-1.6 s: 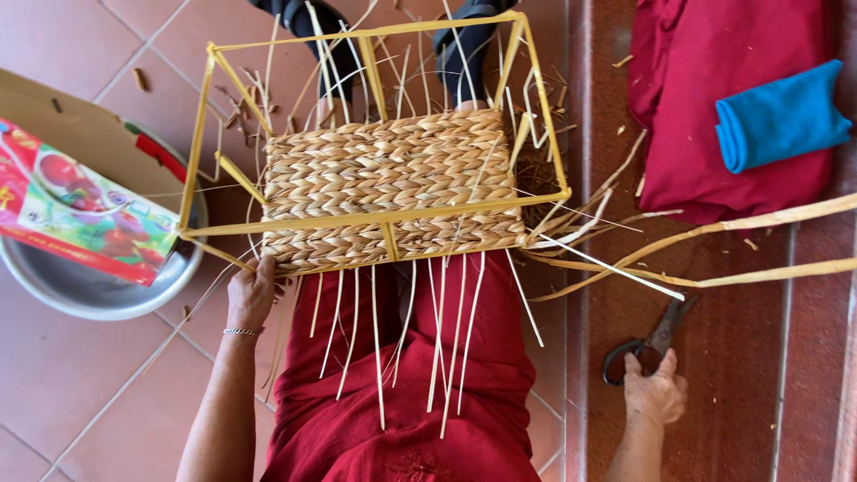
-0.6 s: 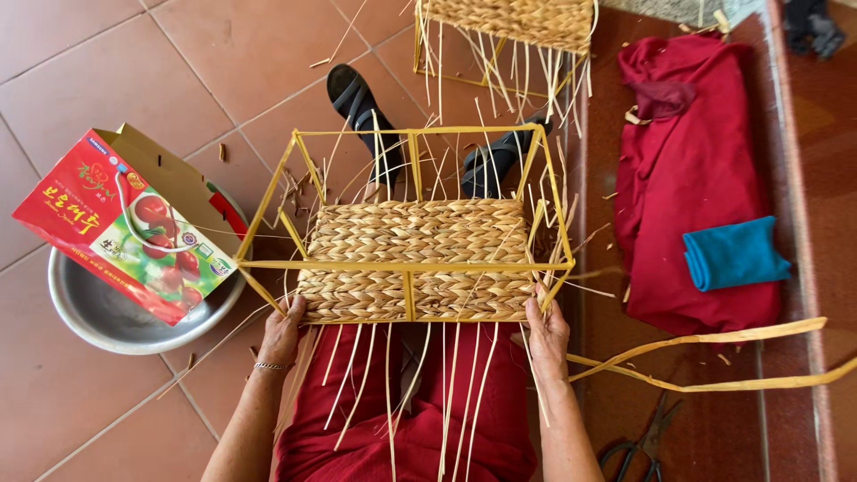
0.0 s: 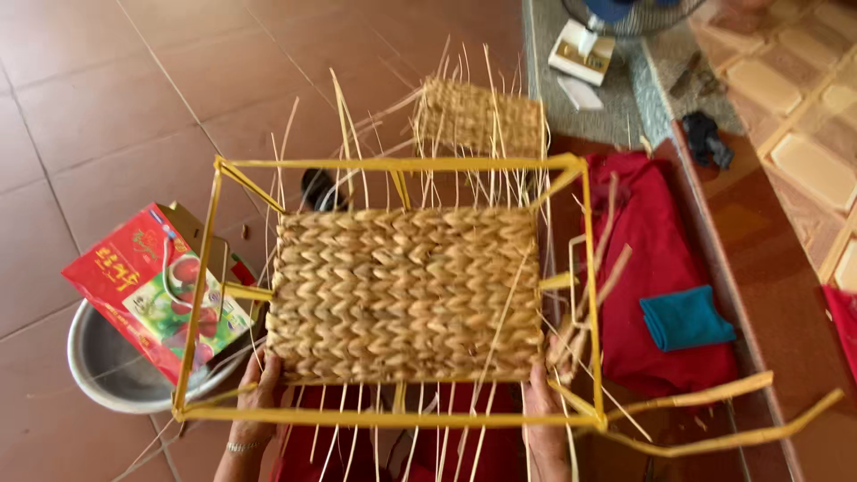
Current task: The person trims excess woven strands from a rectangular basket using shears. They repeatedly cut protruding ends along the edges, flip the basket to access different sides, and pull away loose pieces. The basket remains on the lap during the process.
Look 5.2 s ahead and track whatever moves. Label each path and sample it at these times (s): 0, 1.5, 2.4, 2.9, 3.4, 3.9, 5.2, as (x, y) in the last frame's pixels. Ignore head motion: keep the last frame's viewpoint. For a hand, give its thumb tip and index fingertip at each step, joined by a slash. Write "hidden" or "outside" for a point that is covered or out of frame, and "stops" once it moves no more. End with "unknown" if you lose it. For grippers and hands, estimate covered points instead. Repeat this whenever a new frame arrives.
woven rectangular basket with yellow frame: (404, 292) (396, 272) (425, 257) (420, 294) (433, 313) (432, 312) (430, 286)
left hand: (275, 356)/(280, 339) (231, 381)/(237, 355) (309, 304)/(319, 303) (337, 300)/(333, 308) (332, 333)/(325, 349) (334, 327)/(321, 344) (326, 321)/(306, 305)
right hand: (533, 372)/(545, 343) (538, 311)/(527, 297) (543, 292)/(534, 297) (504, 307)/(502, 313) (525, 330)/(531, 353) (526, 326)/(532, 326) (451, 336)/(446, 309)

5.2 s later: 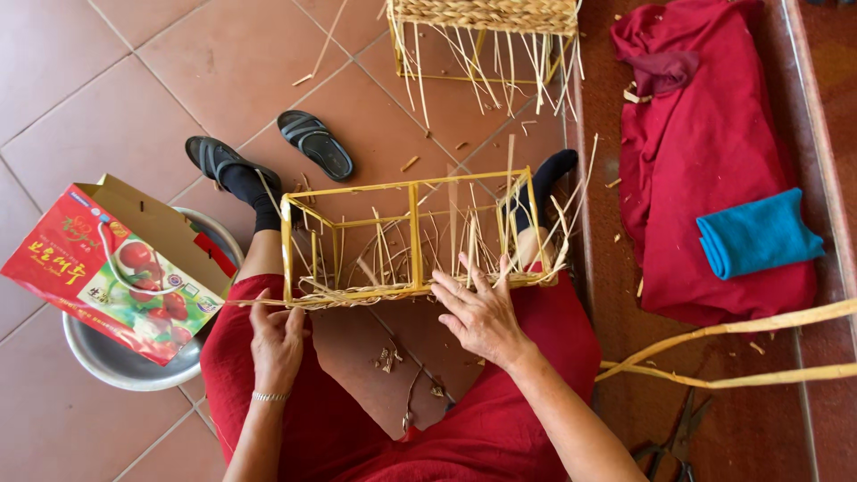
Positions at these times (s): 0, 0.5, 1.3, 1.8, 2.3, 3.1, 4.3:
woven rectangular basket with yellow frame: (415, 252) (419, 260) (416, 243) (418, 241) (417, 235) stops
left hand: (295, 312)/(270, 295) (423, 374)/(408, 316) (508, 266)/(506, 248) (509, 269)/(509, 262) (515, 257)/(511, 247) (467, 258)/(458, 259) (443, 306)/(449, 292)
right hand: (443, 318)/(432, 287) (522, 332)/(547, 296) (473, 284)/(498, 228) (478, 280)/(497, 247) (469, 273)/(475, 268) (487, 276)/(485, 270) (495, 282)/(494, 287)

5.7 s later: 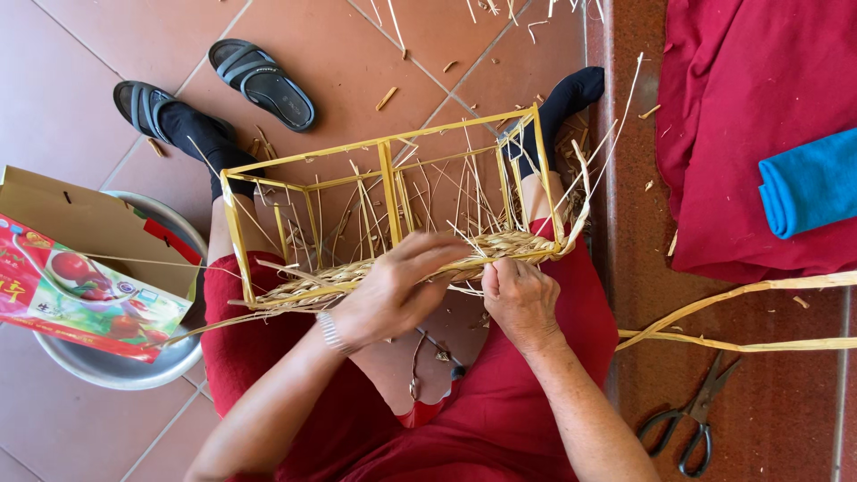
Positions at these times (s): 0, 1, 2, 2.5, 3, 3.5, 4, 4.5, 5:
left hand: (432, 287)/(458, 254) (476, 244)/(473, 236) (428, 200)/(463, 162) (473, 249)/(461, 246) (462, 249)/(453, 224) (445, 246)/(443, 243) (432, 221)/(429, 223) (407, 247)/(401, 227) (461, 230)/(456, 219)
right hand: (496, 261)/(502, 275) (562, 242)/(580, 213) (559, 252)/(588, 234) (485, 268)/(506, 224) (541, 245)/(524, 225) (487, 247)/(491, 245) (500, 231)/(501, 234) (509, 230)/(510, 217) (501, 225)/(502, 210)

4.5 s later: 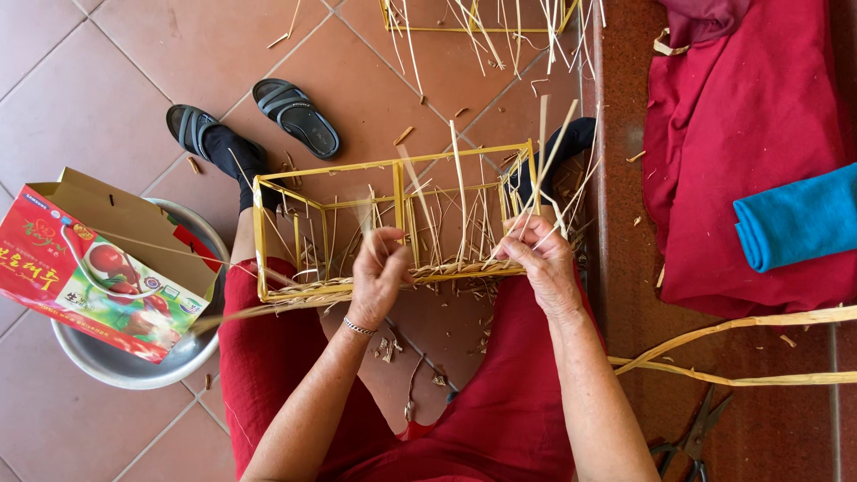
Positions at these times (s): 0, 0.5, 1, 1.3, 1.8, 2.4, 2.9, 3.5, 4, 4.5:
woven rectangular basket with yellow frame: (399, 234) (401, 229) (398, 232) (399, 234) (401, 226) (405, 256) (373, 174) (372, 217) (355, 216) (369, 219)
left hand: (412, 251)/(407, 234) (462, 241)/(457, 230) (450, 235)/(448, 216) (410, 226)/(414, 213) (406, 316)/(370, 269) (301, 281)/(289, 264) (228, 215)/(199, 196) (240, 232)/(239, 220) (377, 263)/(370, 244) (459, 258)/(449, 231)
right hand: (505, 241)/(507, 230) (498, 236)/(499, 223) (504, 222)/(499, 210) (530, 231)/(526, 205) (574, 273)/(575, 265) (531, 291)/(534, 255) (539, 173)/(545, 157) (522, 209)/(521, 188) (473, 271)/(478, 274) (474, 287)/(492, 314)

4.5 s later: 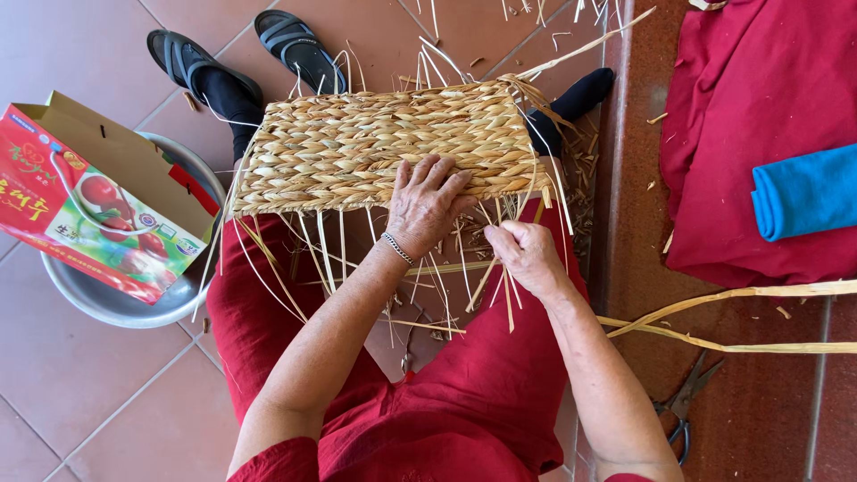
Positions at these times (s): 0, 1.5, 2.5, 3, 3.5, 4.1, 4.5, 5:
left hand: (474, 201)/(466, 174) (426, 217)/(424, 204) (419, 221)/(409, 206) (432, 202)/(430, 177) (426, 215)/(429, 177) (415, 215)/(407, 185) (406, 243)/(402, 227) (386, 249)/(387, 246)
right hand: (488, 231)/(504, 258) (507, 294)/(518, 297) (441, 224)/(446, 252) (454, 239)/(464, 269) (448, 257)/(444, 256) (449, 277)/(454, 251) (535, 350)/(532, 337) (623, 405)/(628, 398)

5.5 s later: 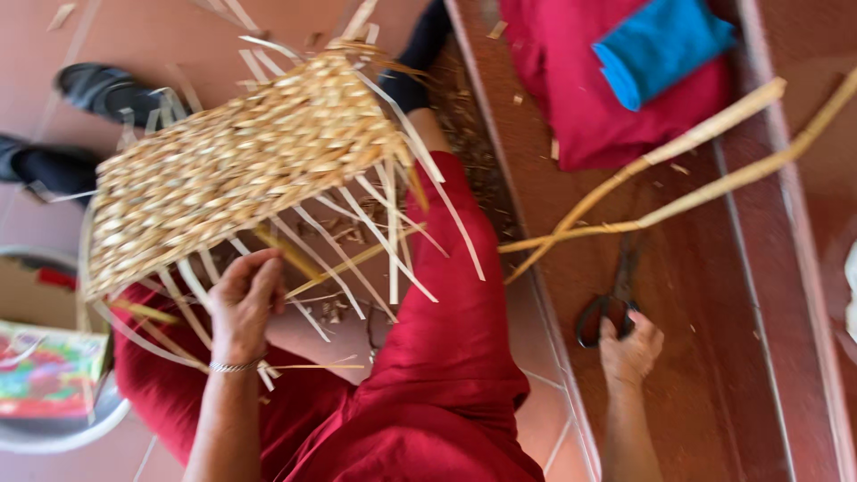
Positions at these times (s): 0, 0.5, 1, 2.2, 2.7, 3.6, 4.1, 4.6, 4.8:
black-handled shears: (619, 292) (612, 293) (521, 273) (276, 295) (316, 299) (365, 324) (362, 327) (359, 321) (340, 315)
left hand: (273, 264)/(279, 255) (284, 259)/(290, 251) (294, 248)/(300, 245) (290, 246)/(294, 237) (293, 253)/(297, 247) (240, 252)/(308, 227) (305, 212)/(315, 200) (351, 328)/(354, 330) (314, 422)/(311, 427)
right hand: (603, 312)/(634, 304) (604, 299)/(638, 288) (559, 308)/(529, 270) (349, 289)/(344, 283) (374, 299)/(368, 299) (418, 352)/(416, 305) (410, 354)/(411, 306) (409, 348)/(409, 300) (399, 342)/(399, 291)

